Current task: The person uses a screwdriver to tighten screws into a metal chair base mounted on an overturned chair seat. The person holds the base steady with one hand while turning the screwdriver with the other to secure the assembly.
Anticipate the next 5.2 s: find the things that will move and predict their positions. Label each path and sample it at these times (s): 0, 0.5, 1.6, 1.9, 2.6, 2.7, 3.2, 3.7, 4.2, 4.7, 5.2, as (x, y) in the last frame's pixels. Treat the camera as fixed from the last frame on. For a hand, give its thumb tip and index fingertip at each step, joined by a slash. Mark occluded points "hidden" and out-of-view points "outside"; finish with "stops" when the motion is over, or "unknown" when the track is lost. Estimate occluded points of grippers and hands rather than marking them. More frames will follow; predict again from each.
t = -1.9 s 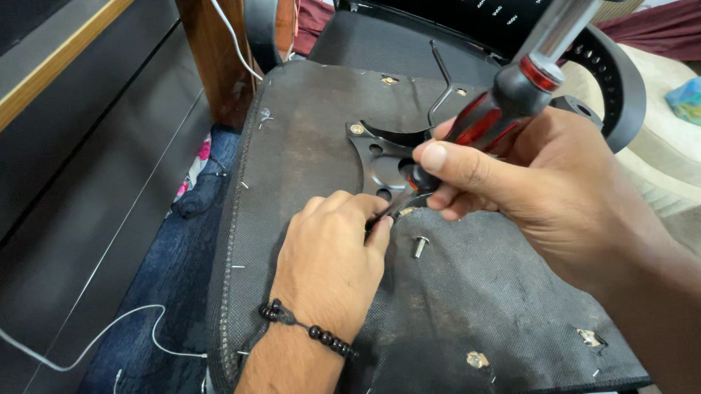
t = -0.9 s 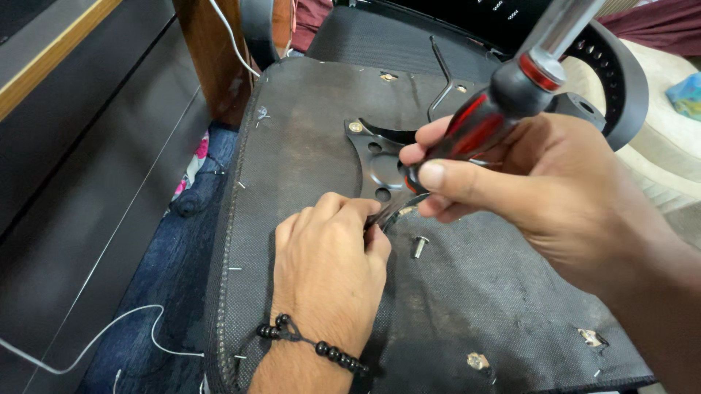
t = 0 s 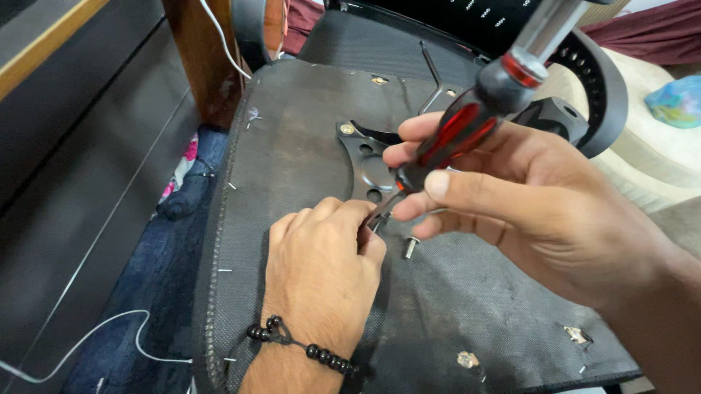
red and black screwdriver: (451, 138) (463, 150) (480, 155) (446, 151) (487, 149) (484, 139) (480, 137) (472, 126) (447, 127) (429, 149) (445, 138)
left hand: (370, 235)/(369, 211) (378, 227)/(372, 209) (385, 224)/(371, 210) (385, 224)/(371, 208) (393, 219)/(376, 215) (388, 219)/(377, 210) (394, 215)/(382, 210) (391, 215)/(373, 209) (387, 214)/(370, 216) stops
right hand: (440, 177)/(416, 140) (436, 195)/(409, 153) (408, 168)/(407, 143) (417, 179)/(412, 159) (421, 152)/(435, 152) (440, 163)/(415, 125) (426, 158)/(409, 133) (421, 131)/(435, 154) (448, 151)/(421, 140) (455, 123)/(418, 115) (494, 139)/(434, 107)

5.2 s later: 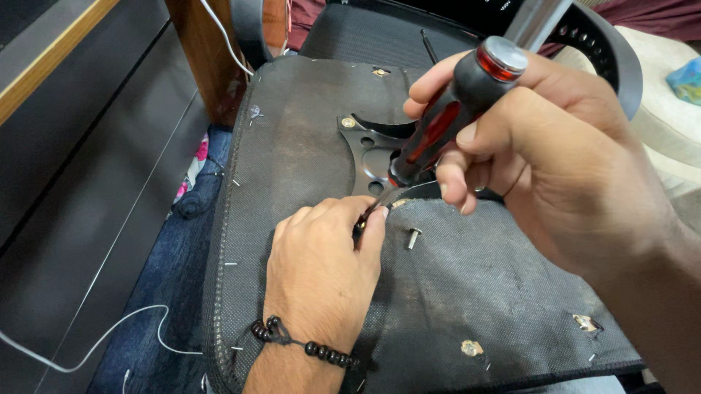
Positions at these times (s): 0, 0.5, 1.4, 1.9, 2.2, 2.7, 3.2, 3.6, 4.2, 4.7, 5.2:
red and black screwdriver: (435, 131) (438, 130) (438, 119) (432, 119) (422, 117) (411, 122) (422, 126) (456, 128) (435, 155) (423, 157) (422, 157)
left hand: (381, 212)/(370, 204) (384, 213)/(370, 205) (379, 214)/(366, 209) (382, 212)/(364, 213) (377, 213)/(368, 203) (380, 210)/(370, 208) (378, 213)/(375, 206) (382, 220)/(376, 209) (385, 213)/(382, 197) stops
right hand: (485, 130)/(423, 99) (495, 84)/(443, 88) (545, 31)/(488, 27) (492, 80)/(484, 37) (471, 81)/(467, 30) (419, 158)/(397, 111) (423, 150)/(417, 104) (424, 149)/(453, 135) (435, 118)/(444, 116) (425, 119)/(461, 112) (417, 122)/(445, 105)

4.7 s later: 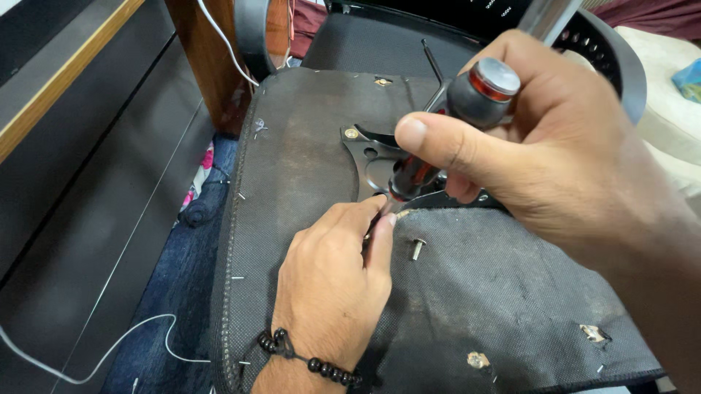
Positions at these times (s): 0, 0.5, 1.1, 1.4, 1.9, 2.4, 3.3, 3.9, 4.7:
red and black screwdriver: (422, 166) (421, 167) (442, 150) (440, 142) (444, 140) (441, 129) stops
left hand: (388, 215)/(384, 202) (385, 218)/(381, 206) (394, 215)/(367, 216) (391, 216)/(372, 209) (390, 213)/(371, 211) (388, 210)/(378, 203) (389, 211)/(372, 210) (390, 213)/(373, 210) (388, 209)/(376, 202)
right hand: (423, 130)/(459, 121) (414, 133)/(442, 115) (458, 89)/(456, 109) (459, 88)/(444, 82) (467, 83)/(446, 76) (508, 75)/(468, 52) (522, 65)/(482, 39) (525, 72)/(479, 35) (515, 69)/(486, 31)

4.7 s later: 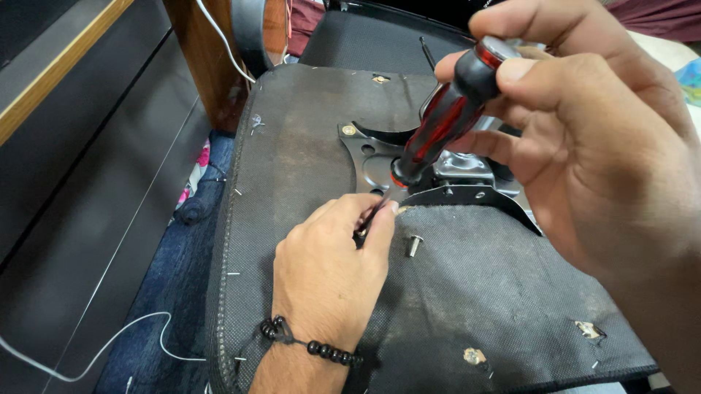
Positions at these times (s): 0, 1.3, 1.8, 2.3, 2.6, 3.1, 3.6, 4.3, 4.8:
red and black screwdriver: (440, 123) (453, 129) (437, 141) (424, 134) (418, 137) (420, 138) (422, 126) (441, 128) (437, 125)
left hand: (389, 206)/(376, 199) (395, 211)/(387, 202) (393, 208)/(383, 203) (388, 207)/(382, 201) (387, 206)/(381, 200) (389, 206)/(377, 206) (400, 207)/(362, 213) (389, 208)/(369, 208) (386, 215)/(379, 198)
right hand: (516, 66)/(488, 29) (402, 144)/(451, 157) (458, 81)/(448, 72) (457, 91)/(470, 27) (449, 94)/(473, 37) (465, 103)/(470, 58) (483, 71)/(484, 38) (475, 55)/(494, 32) (462, 59)/(479, 33)

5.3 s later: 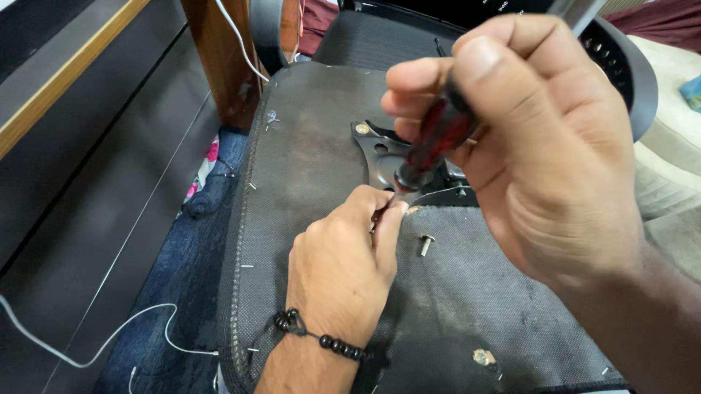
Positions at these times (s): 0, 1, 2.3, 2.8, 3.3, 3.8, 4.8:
red and black screwdriver: (436, 134) (464, 146) (450, 124) (431, 127) (427, 133) (481, 141) (439, 153)
left hand: (401, 200)/(389, 202) (405, 210)/(384, 214) (408, 195)/(391, 205) (403, 199)/(385, 217) (397, 202)/(385, 203) (415, 207)/(390, 210) (407, 207)/(379, 208)
right hand: (498, 61)/(467, 65) (478, 64)/(480, 78) (494, 19)/(440, 125) (524, 44)/(430, 124) (498, 53)/(433, 90) (515, 52)/(451, 98) (356, 175)/(402, 171)

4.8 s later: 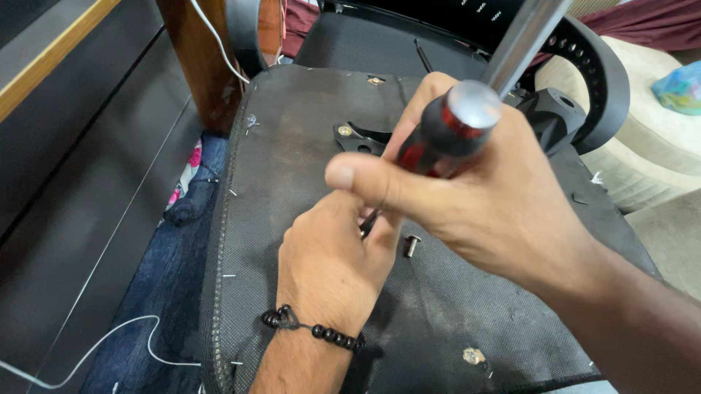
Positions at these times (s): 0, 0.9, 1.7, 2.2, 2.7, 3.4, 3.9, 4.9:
red and black screwdriver: (427, 151) (462, 139) (431, 125) (429, 122) (427, 125) (429, 126) (444, 132) (442, 135)
left hand: (398, 207)/(371, 208) (404, 206)/(393, 195) (395, 199)/(381, 191) (394, 196)/(382, 190) (393, 196)/(384, 193) (392, 199)/(381, 196) (407, 205)/(384, 206) (401, 194)/(385, 199)
right hand: (347, 174)/(391, 170) (393, 173)/(397, 158) (391, 166)/(392, 147) (391, 164)/(392, 138) (417, 159)/(394, 110) (392, 166)/(391, 150) (426, 186)/(399, 150) (395, 176)/(410, 160)

